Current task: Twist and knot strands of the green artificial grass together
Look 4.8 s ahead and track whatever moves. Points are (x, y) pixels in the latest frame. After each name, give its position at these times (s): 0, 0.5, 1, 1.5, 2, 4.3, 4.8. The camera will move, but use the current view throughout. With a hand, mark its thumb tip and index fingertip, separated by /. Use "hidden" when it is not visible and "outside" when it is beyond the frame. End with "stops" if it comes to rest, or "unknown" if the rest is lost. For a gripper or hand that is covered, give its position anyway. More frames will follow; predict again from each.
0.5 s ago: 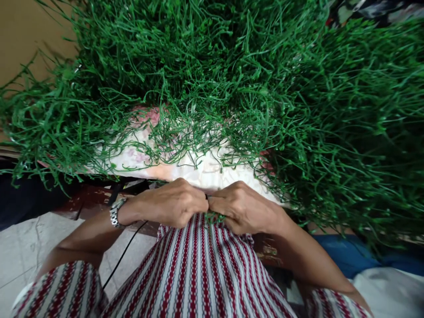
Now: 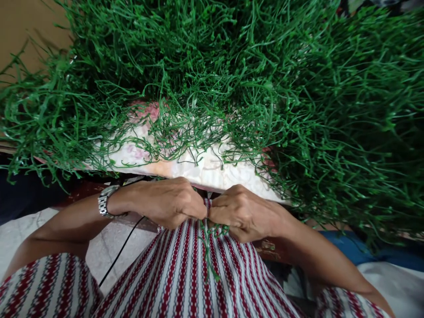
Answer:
green artificial grass sprig: (207, 231) (181, 182) (195, 183) (197, 179) (192, 139) (6, 42) hidden
small bunch of green grass pieces: (222, 230) (283, 196) (233, 175) (212, 183) (240, 186) hidden hidden
left hand: (178, 207)/(179, 217) (181, 183)/(180, 196) (207, 171)/(194, 178) (207, 166)/(198, 174) (200, 136)/(188, 144) (44, 72)/outside (154, 154)/(150, 137)
right hand: (227, 219)/(230, 227) (256, 195)/(253, 205) (222, 175)/(218, 179) (202, 181)/(210, 191) (215, 182)/(218, 188) unknown

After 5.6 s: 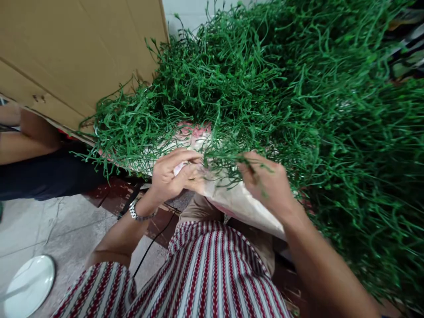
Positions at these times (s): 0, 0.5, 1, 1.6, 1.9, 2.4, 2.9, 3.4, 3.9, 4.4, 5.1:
loose tangle of thin green grass strands: (232, 157) (278, 159) (275, 156) (273, 158) (272, 159) (269, 160) (269, 159) (254, 162) (240, 160) (237, 164) (237, 164)
left hand: (200, 171)/(208, 164) (184, 164)/(188, 167) (175, 145)/(179, 147) (194, 177)/(198, 176) (169, 153)/(170, 155) (194, 165)/(204, 161) (196, 159)/(201, 162) (174, 135)/(172, 137) (178, 129)/(177, 132) (201, 181)/(206, 183) (186, 183)/(189, 185)
right hand: (241, 164)/(236, 162) (334, 142)/(328, 137) (327, 152)/(324, 153) unknown

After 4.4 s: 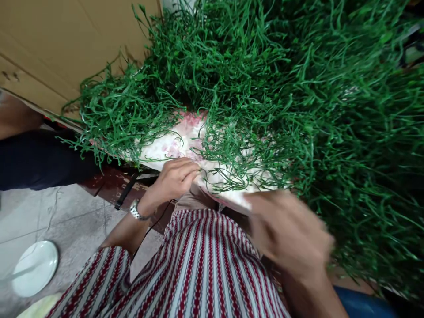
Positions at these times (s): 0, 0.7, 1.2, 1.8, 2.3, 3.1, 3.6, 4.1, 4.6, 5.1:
loose tangle of thin green grass strands: (235, 155) (235, 155) (235, 155) (235, 155) (240, 157) (236, 141) (231, 146) (225, 147) stops
green artificial grass sprig: hidden hidden hidden hidden hidden hidden (249, 164) (228, 185) (251, 204) (259, 218)
left hand: (195, 170)/(201, 173) (180, 172)/(183, 174) (237, 210)/(251, 214) (228, 177)/(237, 165) (209, 162)/(221, 160) (225, 191)/(247, 184) (237, 163)/(242, 159) (235, 162)/(232, 170) (259, 187)/(261, 192) (262, 209)/(270, 213)
right hand: (256, 206)/(241, 193) (219, 194)/(213, 189) (251, 219)/(244, 190) unknown

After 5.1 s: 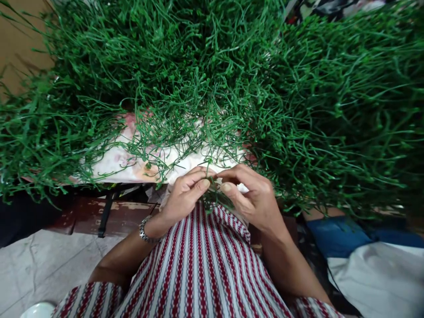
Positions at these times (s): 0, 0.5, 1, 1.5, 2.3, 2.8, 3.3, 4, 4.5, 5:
green artificial grass sprig: (211, 190) (213, 180) (212, 186) (206, 191) (207, 195) (204, 194) (197, 194) (202, 186) (201, 195) (198, 195)
left hand: (211, 180)/(220, 182) (209, 179)/(213, 178) (210, 181)/(210, 182) (209, 183)/(210, 189) (205, 186)/(207, 191) (207, 190)/(205, 197) (205, 178)/(202, 184) (203, 173)/(208, 176) (207, 181)/(207, 185) (205, 189)/(198, 194)
right hand: (219, 185)/(215, 178) (227, 178)/(228, 187) (223, 186)/(223, 191) (211, 188)/(208, 180) (214, 200)/(215, 197) (210, 196)/(210, 197) (234, 190)/(229, 196) (210, 181)/(210, 184) (204, 188)/(207, 189) (207, 197)/(221, 203)

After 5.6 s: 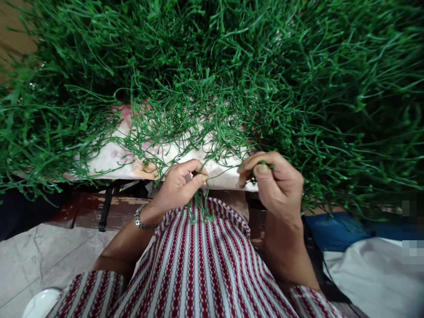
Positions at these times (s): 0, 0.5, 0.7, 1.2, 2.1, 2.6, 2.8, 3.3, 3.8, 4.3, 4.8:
green artificial grass sprig: (201, 193) (206, 188) (207, 197) (208, 199) (204, 194) (200, 185) (203, 184) (206, 179) (203, 178) (206, 187) (204, 178)
small bunch of green grass pieces: (264, 166) (219, 182) (221, 190) (223, 190) (219, 183) (227, 170) (224, 172) (219, 182) (219, 178) (238, 168) (266, 155)
left hand: (205, 176)/(202, 180) (210, 178)/(208, 183) (214, 183)/(209, 187) (214, 183)/(209, 185) (209, 173)/(202, 177) (207, 165)/(203, 167) (212, 164)/(210, 166) (215, 160)/(211, 164) (199, 151)/(196, 155) (214, 166)/(201, 171) (210, 144)/(197, 149)
right hand: (256, 166)/(246, 171) (206, 186)/(213, 189) (210, 197)/(218, 201) (214, 196)/(212, 199) (207, 189)/(206, 189) (218, 172)/(219, 178) (213, 170)/(210, 176) (207, 181)/(211, 187) (209, 179)/(203, 179) (210, 192)/(215, 199) (250, 154)/(240, 154)

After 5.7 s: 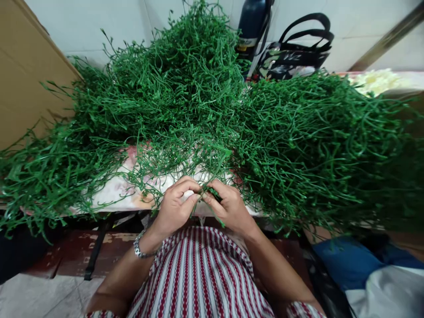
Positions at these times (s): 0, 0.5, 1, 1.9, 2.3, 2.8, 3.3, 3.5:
green artificial grass sprig: (202, 193) (201, 197) (197, 201) (184, 216) (195, 217) (193, 218) (174, 203) (184, 207)
small bunch of green grass pieces: (214, 193) (213, 196) (209, 201) (207, 201) (208, 210) (206, 210) (213, 220) (224, 211)
left hand: (199, 195)/(202, 196) (197, 197)/(202, 200) (196, 202)/(198, 205) (194, 199)/(190, 205) (196, 206)/(197, 210) (195, 207)/(193, 214) (188, 190)/(184, 197) (192, 193)/(190, 195)
right hand: (204, 194)/(204, 195) (198, 200)/(201, 202) (204, 202)/(205, 203) (197, 202)/(195, 204) (210, 190)/(197, 211) (194, 215)/(196, 217) (197, 220)/(199, 224) (211, 208)/(210, 210)

